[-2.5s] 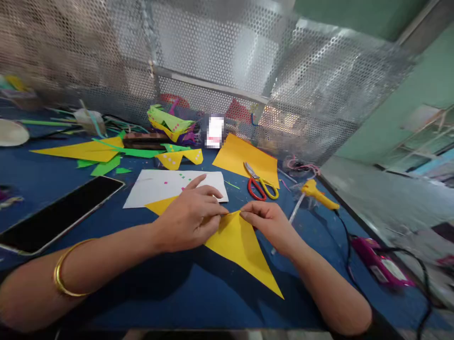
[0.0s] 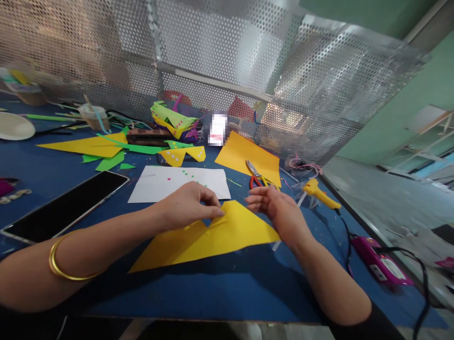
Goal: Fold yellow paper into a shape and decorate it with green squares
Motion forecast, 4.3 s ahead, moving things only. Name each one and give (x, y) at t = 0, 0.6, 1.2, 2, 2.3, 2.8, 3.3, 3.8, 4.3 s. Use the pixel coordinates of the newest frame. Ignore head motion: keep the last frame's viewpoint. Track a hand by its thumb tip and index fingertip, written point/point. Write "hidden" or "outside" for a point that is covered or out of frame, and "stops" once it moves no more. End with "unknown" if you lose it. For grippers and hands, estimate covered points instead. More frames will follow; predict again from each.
notched yellow folded paper: (209, 239) (225, 222) (229, 229) (226, 234) (228, 232) stops
left hand: (225, 212)/(218, 220) (226, 193)/(220, 197) (226, 195)/(223, 202) (225, 192)/(222, 200) (220, 182)/(220, 193) (229, 198)/(226, 204) (227, 200)/(223, 209) (227, 194)/(225, 204) (212, 173)/(217, 199)
right hand: (267, 182)/(253, 193) (223, 213)/(219, 209) (224, 222)/(222, 221) (221, 226)/(219, 227) (224, 223)/(220, 222) (226, 222)/(222, 219) (223, 224)/(220, 225) (224, 225)/(220, 226) (226, 222)/(221, 221)

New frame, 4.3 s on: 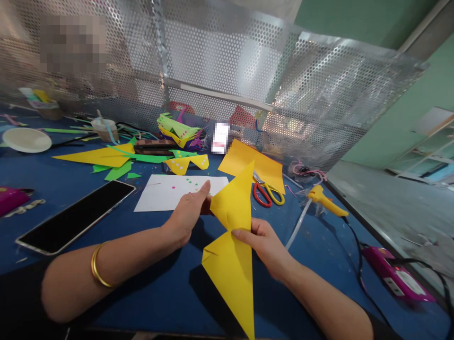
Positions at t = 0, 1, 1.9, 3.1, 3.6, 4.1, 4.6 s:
notched yellow folded paper: (236, 241) (232, 225) (224, 225) (211, 244) (215, 244) stops
left hand: (217, 182)/(221, 207) (228, 203)/(223, 211) (229, 202)/(224, 210) (224, 223)/(217, 230) (226, 215)/(223, 220) (226, 217)/(223, 222) (228, 218)/(224, 224)
right hand: (230, 232)/(226, 230) (236, 222)/(228, 222) (238, 219)/(240, 228) (251, 216)/(255, 223) (246, 222)/(252, 229) (249, 217)/(249, 227) (252, 221)/(261, 241)

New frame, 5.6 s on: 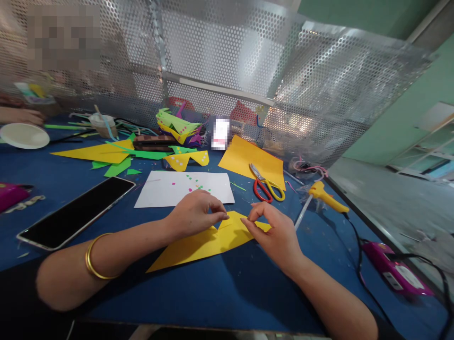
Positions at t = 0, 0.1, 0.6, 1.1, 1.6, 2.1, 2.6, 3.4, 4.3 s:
left hand: (227, 215)/(224, 220) (227, 215)/(224, 220) (226, 215)/(224, 219) (224, 202)/(214, 212) (222, 203)/(231, 199) (207, 252)/(208, 251) (214, 245)/(212, 249) (213, 239)/(210, 246) (217, 245)/(217, 248)
right hand: (245, 218)/(253, 224) (245, 218)/(253, 224) (243, 218)/(254, 219) (255, 202)/(259, 218) (239, 225)/(232, 210) (229, 245)/(225, 247) (226, 245)/(223, 248) (227, 240)/(229, 246) (235, 239)/(236, 245)

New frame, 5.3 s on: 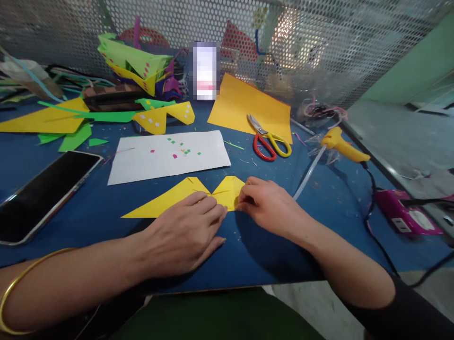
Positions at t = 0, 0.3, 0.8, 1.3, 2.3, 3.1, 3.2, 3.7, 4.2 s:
notched yellow folded paper: (219, 197) (219, 198) (214, 197) (214, 196) (215, 195) (217, 190) stops
left hand: (226, 237)/(221, 222) (225, 237)/(222, 222) (231, 241)/(229, 220) (230, 244)/(229, 222) (232, 243)/(239, 211) (235, 237)/(241, 205) (235, 237)/(241, 204) (236, 236)/(242, 202) (238, 235)/(245, 203)
right hand: (242, 203)/(243, 209) (247, 201)/(248, 208) (242, 202)/(245, 208) (247, 201)/(245, 208) (256, 198)/(256, 205) (257, 193)/(257, 201) (257, 193)/(257, 200) (263, 194)/(263, 199) (264, 195)/(264, 200)

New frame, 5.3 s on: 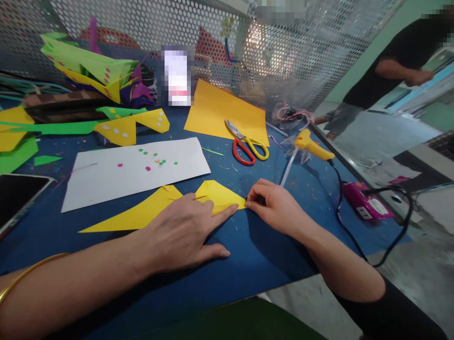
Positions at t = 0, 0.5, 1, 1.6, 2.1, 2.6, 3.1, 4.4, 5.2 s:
notched yellow folded paper: (199, 197) (200, 196) (201, 196) (200, 196) (199, 197) (192, 206) (190, 209) (179, 208) (179, 212)
left hand: (229, 251)/(236, 208) (230, 249)/(236, 209) (229, 249)/(236, 209) (229, 249)/(235, 208) (227, 249)/(233, 208) (206, 259)/(204, 217) (188, 255)/(192, 221) (174, 230)/(183, 224) (168, 224)/(166, 230)
right hand: (249, 202)/(252, 207) (252, 200)/(252, 207) (257, 197)/(255, 203) (239, 235)/(239, 209) (238, 234)/(237, 208) (242, 232)/(238, 208) (236, 229)/(233, 211) (192, 219)/(187, 214) (189, 218)/(189, 224)

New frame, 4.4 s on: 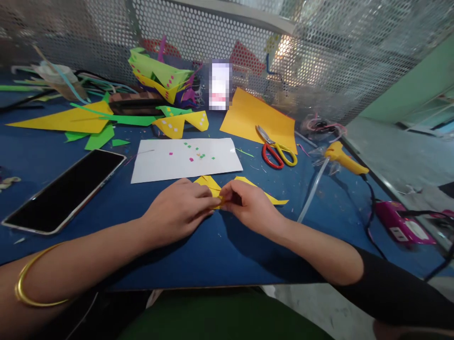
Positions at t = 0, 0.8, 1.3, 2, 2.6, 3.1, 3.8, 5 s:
left hand: (213, 210)/(218, 208) (211, 203)/(205, 209) (206, 200)/(201, 209) (209, 202)/(203, 207) (205, 214)/(198, 207) (197, 202)/(196, 210) (189, 203)/(182, 208) (173, 202)/(162, 209)
right hand: (226, 205)/(223, 199) (223, 205)/(223, 209) (227, 206)/(226, 210) (224, 206)/(224, 207) (220, 204)/(221, 204) (219, 207)/(208, 208) (214, 216)/(206, 210) (214, 215)/(206, 209)

